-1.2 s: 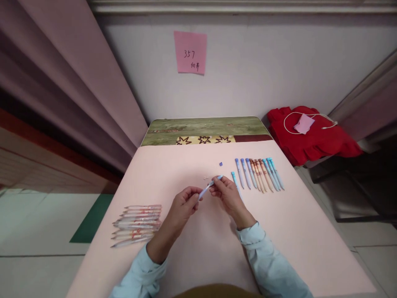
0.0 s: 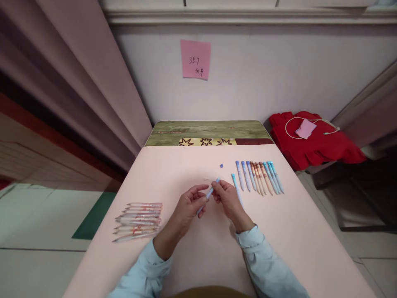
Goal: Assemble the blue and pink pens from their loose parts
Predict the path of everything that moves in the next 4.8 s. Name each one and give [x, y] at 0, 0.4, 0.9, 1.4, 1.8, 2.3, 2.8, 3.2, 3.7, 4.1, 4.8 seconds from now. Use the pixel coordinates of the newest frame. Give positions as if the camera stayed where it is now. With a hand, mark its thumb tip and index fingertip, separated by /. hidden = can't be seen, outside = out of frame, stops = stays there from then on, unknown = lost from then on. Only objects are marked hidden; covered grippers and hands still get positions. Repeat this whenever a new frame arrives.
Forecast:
light blue pen body with tip: [205, 200] [202, 201] [205, 202] [207, 202] [206, 200] [208, 201] [207, 202] [207, 205] [208, 206] [208, 205] [211, 210]
left hand: [209, 196]/[209, 187] [208, 195]/[208, 187] [210, 195]/[204, 188] [212, 195]/[203, 187] [211, 195]/[201, 184] [213, 195]/[203, 185] [211, 196]/[211, 200] [212, 200]/[214, 205] [211, 199]/[216, 205] [216, 200]/[214, 207] [217, 207]/[216, 216]
right hand: [212, 182]/[214, 190] [212, 184]/[206, 181] [210, 185]/[209, 190] [212, 186]/[207, 187] [212, 185]/[207, 185] [212, 186]/[209, 188] [211, 188]/[205, 188] [208, 190]/[206, 193] [211, 188]/[204, 192] [209, 188]/[205, 192] [218, 181]/[213, 183]

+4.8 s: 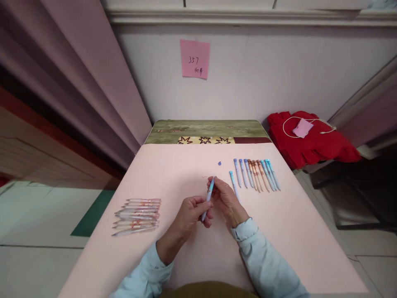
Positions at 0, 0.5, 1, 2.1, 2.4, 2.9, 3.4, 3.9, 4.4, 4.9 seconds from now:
light blue pen body with tip: [207, 205] [208, 207] [195, 199] [198, 186] [196, 193] stops
blue patterned upper pen barrel: [212, 186] [211, 187] [189, 188] [201, 176] [201, 178] [200, 177] [202, 179] [207, 180] [207, 184] [203, 182]
small purple pen collar: [225, 186] [225, 186] [225, 186] [225, 186] [224, 185] [224, 184] [213, 171] [211, 172] [209, 178] [205, 177]
left hand: [213, 202]/[212, 211] [214, 202]/[212, 204] [198, 196]/[198, 199] [202, 181]/[204, 182] [201, 183]/[204, 178] [200, 183]/[201, 178] [201, 182]/[205, 175] [204, 184]/[209, 178] [205, 187]/[210, 183] [202, 183]/[208, 183]
right hand: [214, 178]/[210, 180] [218, 175]/[207, 179] [196, 204]/[200, 209] [233, 188]/[230, 187] [226, 187]/[225, 187] [226, 188]/[224, 185] [215, 171]/[216, 171] [212, 174]/[211, 172] [210, 178]/[209, 176] [208, 179]/[206, 176]

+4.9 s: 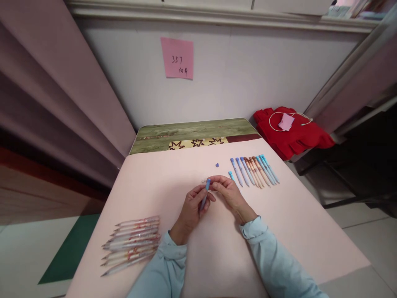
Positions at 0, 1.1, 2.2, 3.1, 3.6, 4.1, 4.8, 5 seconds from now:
light blue pen body with tip: [204, 200] [200, 197] [198, 209] [208, 212] [207, 212] [207, 213] [197, 205] [196, 205]
blue patterned upper pen barrel: [207, 187] [201, 185] [196, 190] [213, 200] [213, 200] [212, 200] [196, 188] [194, 188]
small purple pen collar: [208, 181] [201, 179] [196, 184] [216, 196] [215, 195] [213, 196] [195, 182] [192, 182]
small purple pen end cap: [217, 165] [217, 165] [259, 178] [219, 188] [217, 191] [214, 191] [195, 177] [192, 176]
light blue pen with turquoise cap: [232, 177] [232, 177] [232, 177] [232, 177] [232, 177] [232, 177] [237, 187] [230, 187]
left hand: [207, 189]/[212, 187] [201, 185]/[202, 174] [196, 183]/[200, 181] [212, 195]/[219, 196] [212, 196]/[220, 196] [211, 194]/[216, 199] [196, 186]/[201, 183] [192, 186]/[197, 183]
right hand: [212, 183]/[209, 180] [230, 177]/[227, 179] [259, 181]/[259, 179] [220, 188]/[217, 185] [218, 189]/[214, 188] [216, 192]/[214, 192] [243, 194]/[246, 196] [234, 201]/[235, 203]

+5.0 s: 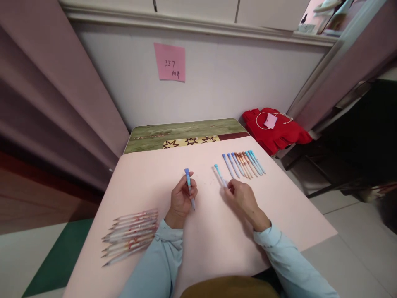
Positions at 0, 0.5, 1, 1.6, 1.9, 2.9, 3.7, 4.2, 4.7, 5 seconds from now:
light blue pen body with tip: [191, 195] [194, 195] [197, 193] [198, 195] [218, 175] [227, 167] [226, 164] stops
blue patterned upper pen barrel: [189, 180] [192, 179] [193, 181] [193, 183] [215, 165] [223, 161] stops
small purple pen collar: [187, 174] [190, 172] [191, 175] [190, 177] [214, 158] [222, 157] stops
small purple pen end cap: [187, 170] [189, 168] [191, 171] [189, 174] [213, 155] [221, 154] stops
light blue pen with turquoise cap: [221, 179] [204, 199] [206, 198] stops
lavender-blue pen: [234, 166] [234, 166] [234, 166] [234, 166] [234, 166] [234, 166] [234, 158] [235, 155] [197, 167] [200, 174]
purple-blue pen top: [229, 156] [229, 156] [229, 156] [229, 156] [229, 156] [229, 156] [229, 154] [230, 151] [193, 162] [201, 165]
left hand: [187, 177]/[192, 175] [191, 176]/[194, 174] [190, 174]/[197, 174] [189, 175]/[193, 175] [178, 173]/[187, 173] [180, 176]/[183, 176] [183, 176]/[184, 176] [183, 175]/[184, 175] [197, 177]/[200, 177] [205, 183]/[204, 185]
right hand: [226, 191]/[227, 192] [207, 200]/[209, 203] [201, 204]/[203, 207] [201, 207]/[203, 209] [219, 187]/[221, 190] [229, 174]/[230, 175] [239, 168]/[238, 169] [237, 166]/[237, 168] [203, 186]/[204, 189] [211, 174]/[210, 178]

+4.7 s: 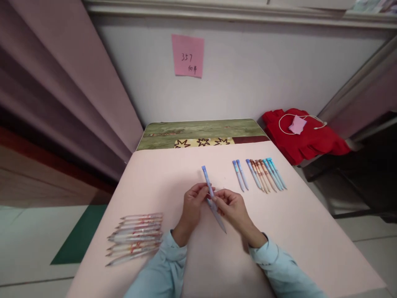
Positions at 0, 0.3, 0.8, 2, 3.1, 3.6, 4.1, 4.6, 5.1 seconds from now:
lavender-blue pen: [209, 185] [212, 199] [230, 214] [236, 217] [215, 200] [217, 200] [221, 208] [225, 207] [227, 208]
purple-blue pen top: [204, 169] [213, 175] [233, 186] [237, 183] [234, 187] hidden hidden hidden hidden
left hand: [207, 187]/[210, 187] [215, 195]/[214, 197] [226, 202]/[225, 207] [228, 215]/[228, 213] [210, 188]/[213, 192] [211, 190]/[214, 193] [219, 198]/[221, 199] [222, 203]/[223, 204] [223, 203]/[224, 205]
right hand: [212, 198]/[213, 201] [223, 186]/[222, 190] [228, 185]/[226, 185] [234, 182]/[230, 180] [234, 190]/[233, 191] [230, 188]/[230, 186] [227, 186]/[227, 186] [228, 191]/[225, 191] [229, 192]/[224, 191]

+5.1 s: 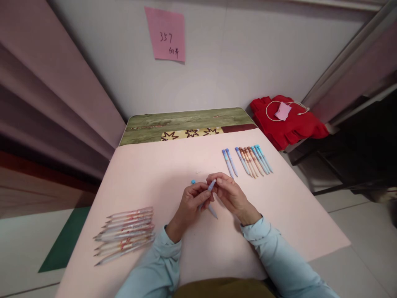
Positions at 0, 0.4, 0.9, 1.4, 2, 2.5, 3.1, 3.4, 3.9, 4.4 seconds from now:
lavender-blue pen: [207, 193] [208, 193] [209, 194] [209, 192] [208, 192] [208, 191] [210, 191] [212, 193] [214, 201] [212, 203]
left hand: [211, 191]/[212, 193] [211, 192]/[212, 194] [213, 193]/[213, 196] [213, 191]/[212, 195] [212, 191]/[212, 194] [212, 191]/[213, 192] [214, 193]/[214, 194] [215, 195]/[216, 196] [217, 202]/[218, 204] [216, 200]/[217, 203]
right hand: [216, 181]/[211, 180] [219, 178]/[211, 183] [216, 182]/[215, 186] [220, 177]/[213, 182] [216, 182]/[213, 181] [220, 177]/[221, 174] [220, 182]/[217, 183] [222, 185]/[219, 188] [222, 193]/[222, 196] [221, 196]/[217, 186]

